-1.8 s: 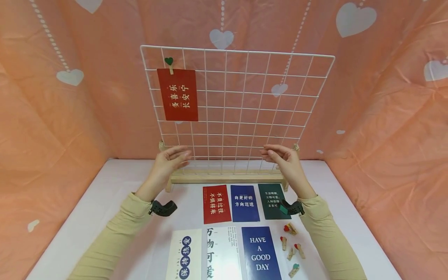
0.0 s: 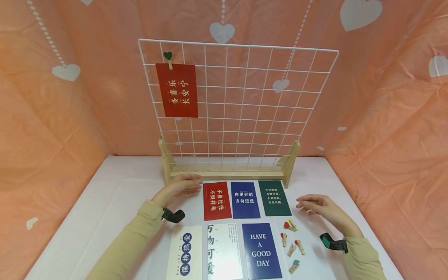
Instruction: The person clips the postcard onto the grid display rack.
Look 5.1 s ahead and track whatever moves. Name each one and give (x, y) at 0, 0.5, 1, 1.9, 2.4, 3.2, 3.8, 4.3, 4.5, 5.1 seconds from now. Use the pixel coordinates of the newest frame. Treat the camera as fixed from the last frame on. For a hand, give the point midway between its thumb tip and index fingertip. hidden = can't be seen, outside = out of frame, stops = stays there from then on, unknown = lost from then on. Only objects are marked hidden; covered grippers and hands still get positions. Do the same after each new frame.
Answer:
right hand: (298, 203) (297, 213) (296, 218) (295, 222) (295, 222) (294, 221) (292, 223) (288, 223) stops

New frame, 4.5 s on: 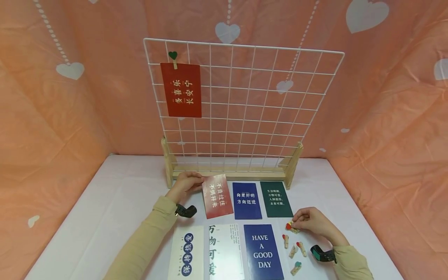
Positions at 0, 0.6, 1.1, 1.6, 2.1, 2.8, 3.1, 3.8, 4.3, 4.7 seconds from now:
red postcard reading 不负过往 不惧将来: (218, 195) (218, 196) (217, 195) (216, 194) (215, 193) (213, 195) (214, 193) (213, 183) (214, 176) (215, 172)
yellow heart clothespin: (293, 225) (293, 224) (294, 224) (294, 223) (295, 219) (293, 215) (288, 208) (273, 194) (262, 179) (255, 172)
left hand: (200, 179) (199, 180) (199, 179) (199, 177) (198, 176) (196, 176) (197, 175) (195, 165) (195, 159) (196, 155)
right hand: (290, 225) (290, 222) (289, 222) (289, 223) (289, 216) (289, 211) (287, 205) (271, 191) (260, 176) (253, 169)

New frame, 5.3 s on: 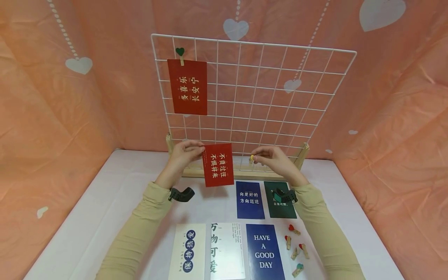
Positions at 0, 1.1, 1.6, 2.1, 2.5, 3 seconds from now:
red postcard reading 不负过往 不惧将来: (218, 165) (224, 154) (229, 142) (229, 129) (227, 125) (229, 115)
yellow heart clothespin: (252, 160) (244, 146) (244, 136) (244, 124) (245, 115) (244, 104)
left hand: (201, 147) (207, 133) (211, 122) (210, 106) (209, 101) (210, 91)
right hand: (250, 157) (242, 142) (242, 132) (242, 119) (244, 111) (244, 100)

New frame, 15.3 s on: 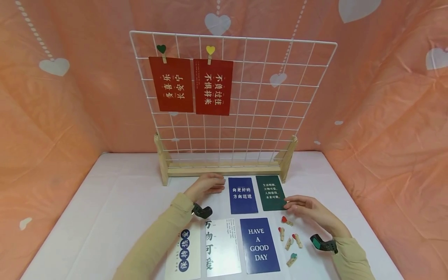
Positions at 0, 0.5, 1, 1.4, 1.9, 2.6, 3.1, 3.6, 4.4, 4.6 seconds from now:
right hand: (287, 205) (289, 208) (290, 210) (291, 210) (290, 211) (290, 212) (290, 211) (285, 215) (282, 218) (282, 218)

